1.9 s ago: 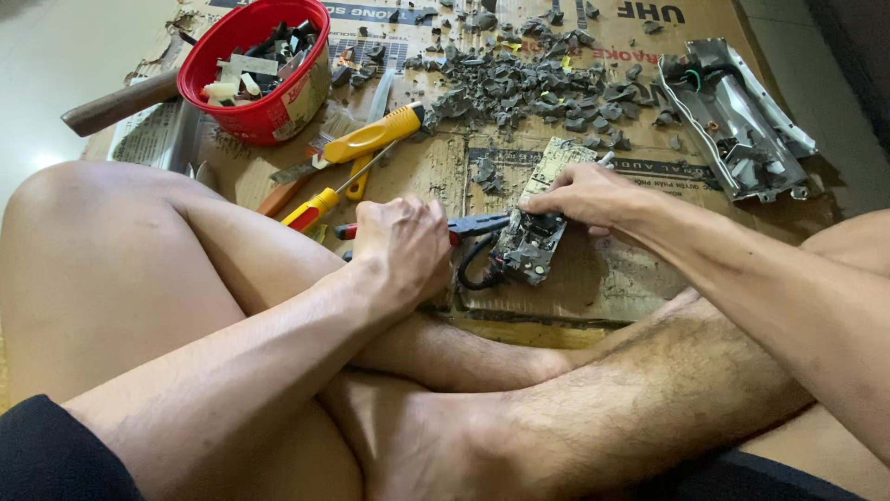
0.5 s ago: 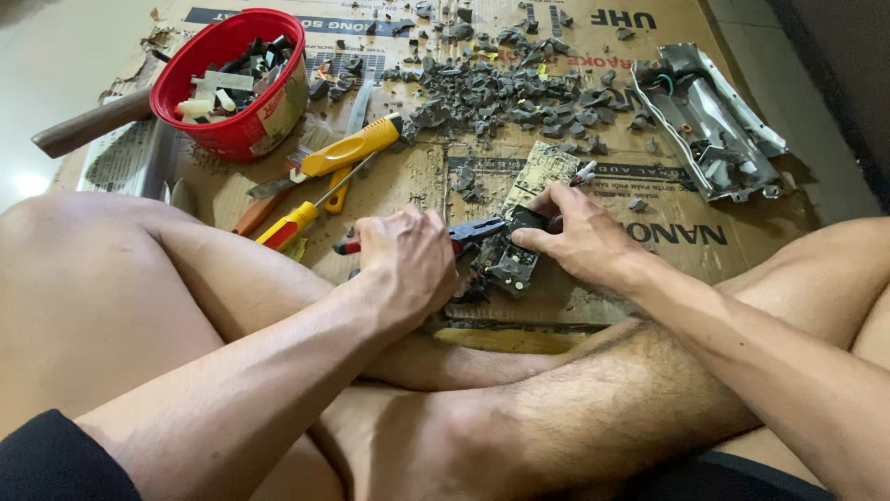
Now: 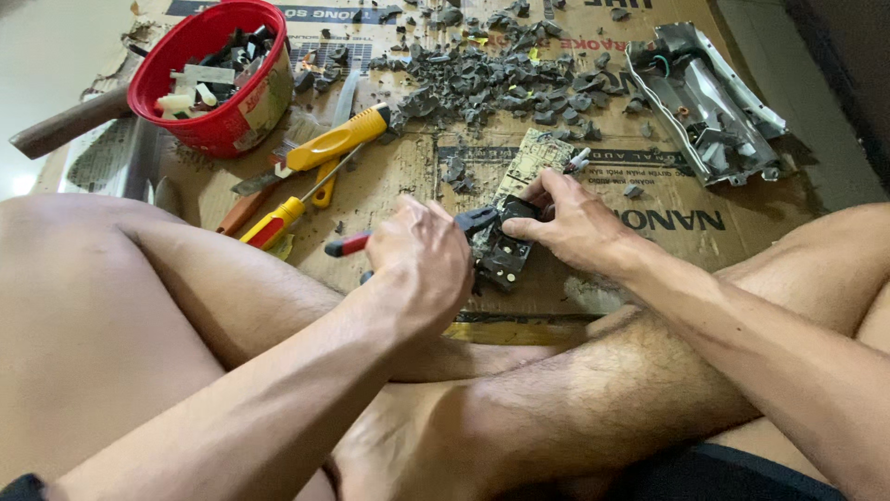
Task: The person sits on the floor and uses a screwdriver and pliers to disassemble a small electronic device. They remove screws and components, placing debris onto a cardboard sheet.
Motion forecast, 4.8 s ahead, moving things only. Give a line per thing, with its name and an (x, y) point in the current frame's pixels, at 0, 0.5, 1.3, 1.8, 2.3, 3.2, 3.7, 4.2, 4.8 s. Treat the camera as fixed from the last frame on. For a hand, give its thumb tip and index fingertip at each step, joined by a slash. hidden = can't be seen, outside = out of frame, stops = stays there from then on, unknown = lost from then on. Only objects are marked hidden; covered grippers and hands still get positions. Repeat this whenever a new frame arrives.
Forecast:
red and black handled pliers: (434, 231) (460, 227) (434, 254) (441, 278) (470, 240) (449, 263) (449, 275) (456, 273) (396, 251)
left hand: (440, 248)/(416, 231) (478, 235)/(458, 266) (492, 249)/(469, 265) (490, 256)/(482, 270) (455, 270)/(443, 268) (490, 258)/(485, 265) (492, 264)/(483, 279) (494, 242)/(489, 268) (428, 237)/(428, 242)
right hand: (505, 229)/(525, 201) (503, 224)/(524, 198) (499, 226)/(526, 202) (514, 231)/(531, 199) (513, 234)/(530, 200) (511, 223)/(527, 193) (514, 228)/(530, 197) (510, 218)/(527, 192) (500, 204)/(499, 208)

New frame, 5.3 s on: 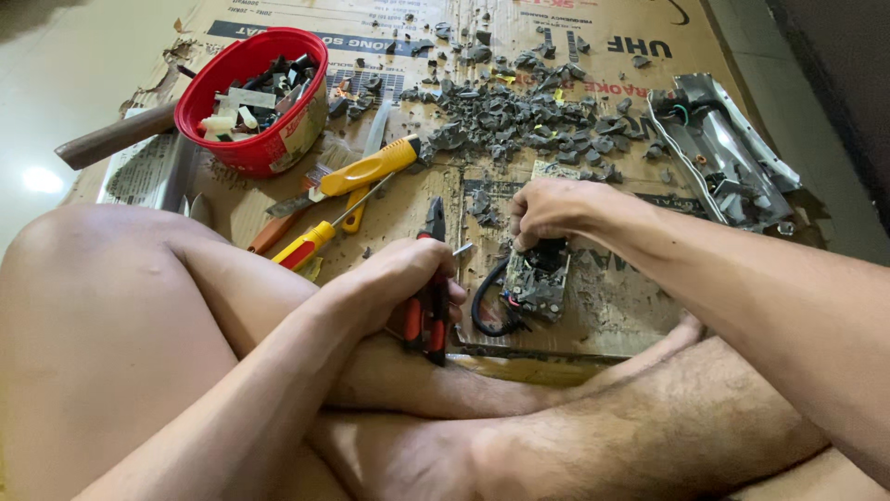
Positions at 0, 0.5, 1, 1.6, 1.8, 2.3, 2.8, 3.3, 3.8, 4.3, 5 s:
red and black handled pliers: (431, 278) (435, 276) (445, 263) (465, 293) (463, 294) (473, 291) (500, 299) (514, 297) (542, 243) (529, 295) (500, 267)
circuit board with black cable: (544, 242) (544, 245) (543, 238) (541, 242) (541, 240) (561, 195) (584, 185) (578, 184) (640, 192) (612, 191) (586, 234)
left hand: (454, 274)/(455, 278) (456, 273)/(461, 286) (452, 273)/(451, 288) (493, 304)/(487, 305) (489, 319)/(481, 315) (511, 302)/(492, 295) (527, 310)/(511, 318) (533, 292)/(534, 317) (537, 264)/(514, 235) (567, 282)/(564, 305) (479, 280)/(469, 266)
right hand: (520, 250)/(521, 238) (520, 244)/(524, 232) (530, 251)/(549, 235) (533, 265)/(566, 277) (529, 269)/(560, 281) (533, 248)/(558, 208) (567, 249)/(582, 203) (559, 246)/(585, 188) (670, 163)/(602, 204) (611, 176)/(574, 189) (585, 211)/(554, 226)

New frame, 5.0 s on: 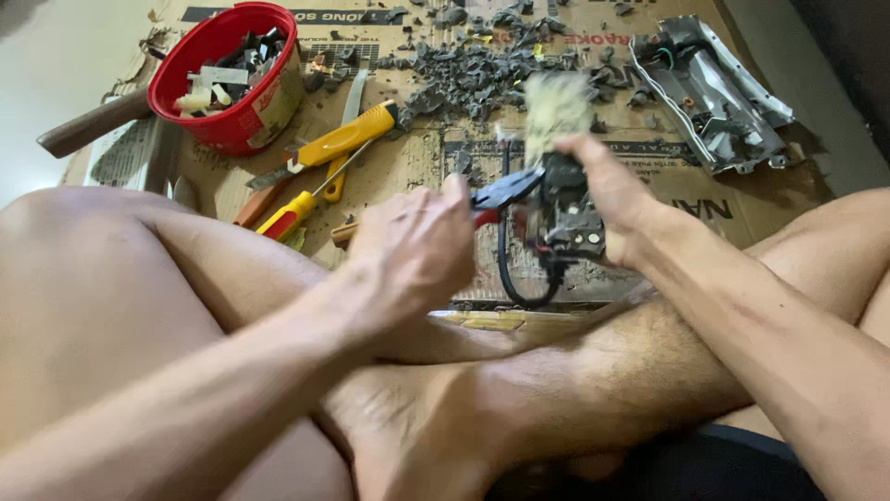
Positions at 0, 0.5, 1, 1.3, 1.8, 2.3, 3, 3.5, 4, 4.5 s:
red and black handled pliers: (476, 210) (434, 210) (462, 219) (433, 222) (459, 209) (473, 218) (464, 194) (469, 208) (468, 209) (478, 197)
circuit board with black cable: (563, 171) (538, 193) (546, 181) (552, 232) (559, 190) (569, 148) (561, 181) (575, 204) (574, 205) (569, 159)
left hand: (454, 223)/(446, 213) (417, 214)/(418, 196) (471, 241)/(459, 241) (414, 212)/(423, 205) (442, 230)/(448, 218) (510, 231)/(480, 239) (474, 193)/(436, 197) (478, 253)/(472, 248) (446, 214)/(450, 186) (460, 234)/(456, 202)
right hand: (558, 146)/(532, 169) (524, 157)/(500, 200) (534, 148)/(536, 177) (516, 186)/(526, 216) (554, 154)/(540, 198) (586, 111)/(578, 156) (559, 134)/(547, 185) (542, 162)/(542, 197) (539, 173)/(545, 219) (546, 132)/(541, 165)

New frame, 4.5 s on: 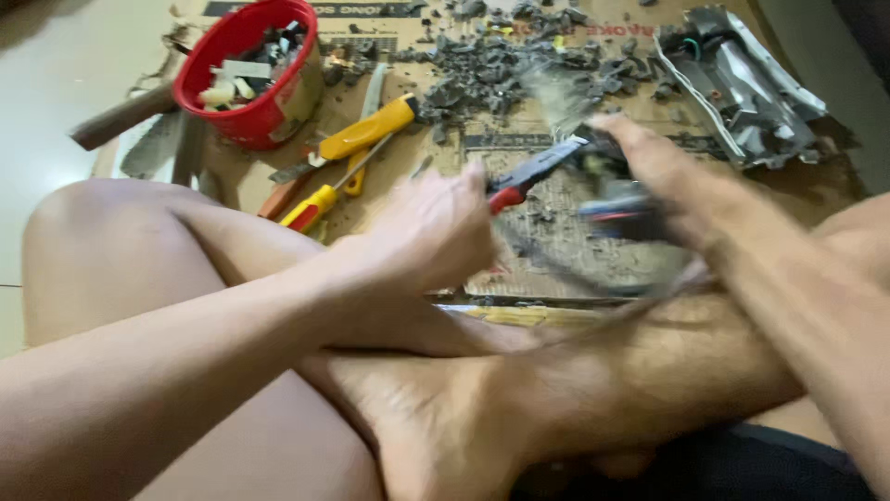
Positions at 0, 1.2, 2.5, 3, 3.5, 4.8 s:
red and black handled pliers: (498, 192) (420, 179) (438, 197) (436, 212) (425, 221) (425, 221)
circuit board with black cable: (591, 153) (557, 187) (555, 198) stops
left hand: (480, 229)/(475, 196) (417, 217)/(404, 209) (443, 213)/(422, 202) (439, 234)/(421, 213) (520, 202)/(524, 204) (530, 215)/(533, 217)
right hand: (569, 126)/(561, 160) (558, 159)/(578, 191) (538, 202)/(531, 188) (539, 203)/(538, 202) (550, 227)/(558, 182) (550, 225)/(556, 183)

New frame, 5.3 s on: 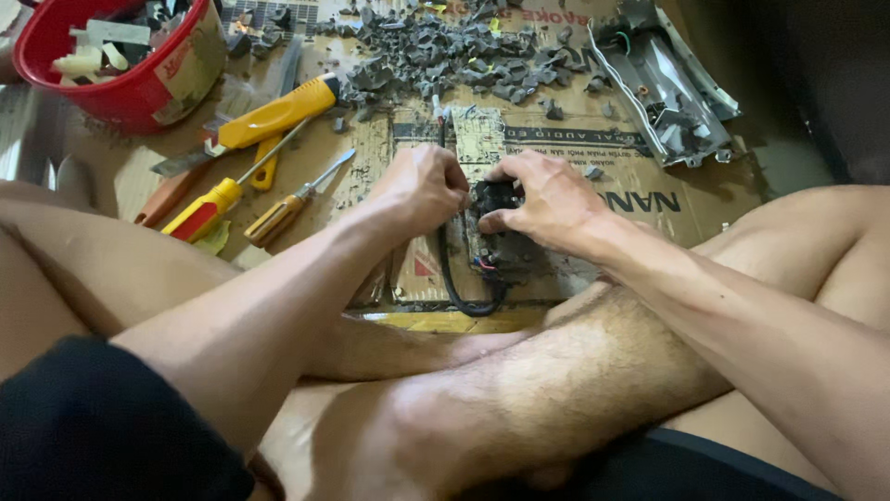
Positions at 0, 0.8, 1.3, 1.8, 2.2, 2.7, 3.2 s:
red and black handled pliers: (381, 271) (385, 224) (387, 209) (387, 211) (395, 210) (400, 200) (405, 250)
circuit board with black cable: (488, 192) (495, 193) (492, 192) (493, 190) (495, 194) (507, 194) (493, 194)
left hand: (459, 201)/(467, 205) (395, 248)/(356, 226) (386, 231)/(374, 229) (380, 230)/(372, 230) (394, 230)/(374, 230) (394, 222)/(382, 223) (431, 258)/(426, 268)
right hand: (479, 227)/(491, 180) (474, 222)/(487, 185) (477, 206)/(488, 189) (468, 204)/(489, 187) (482, 206)/(495, 193) (488, 212)/(508, 192) (484, 243)/(496, 182)

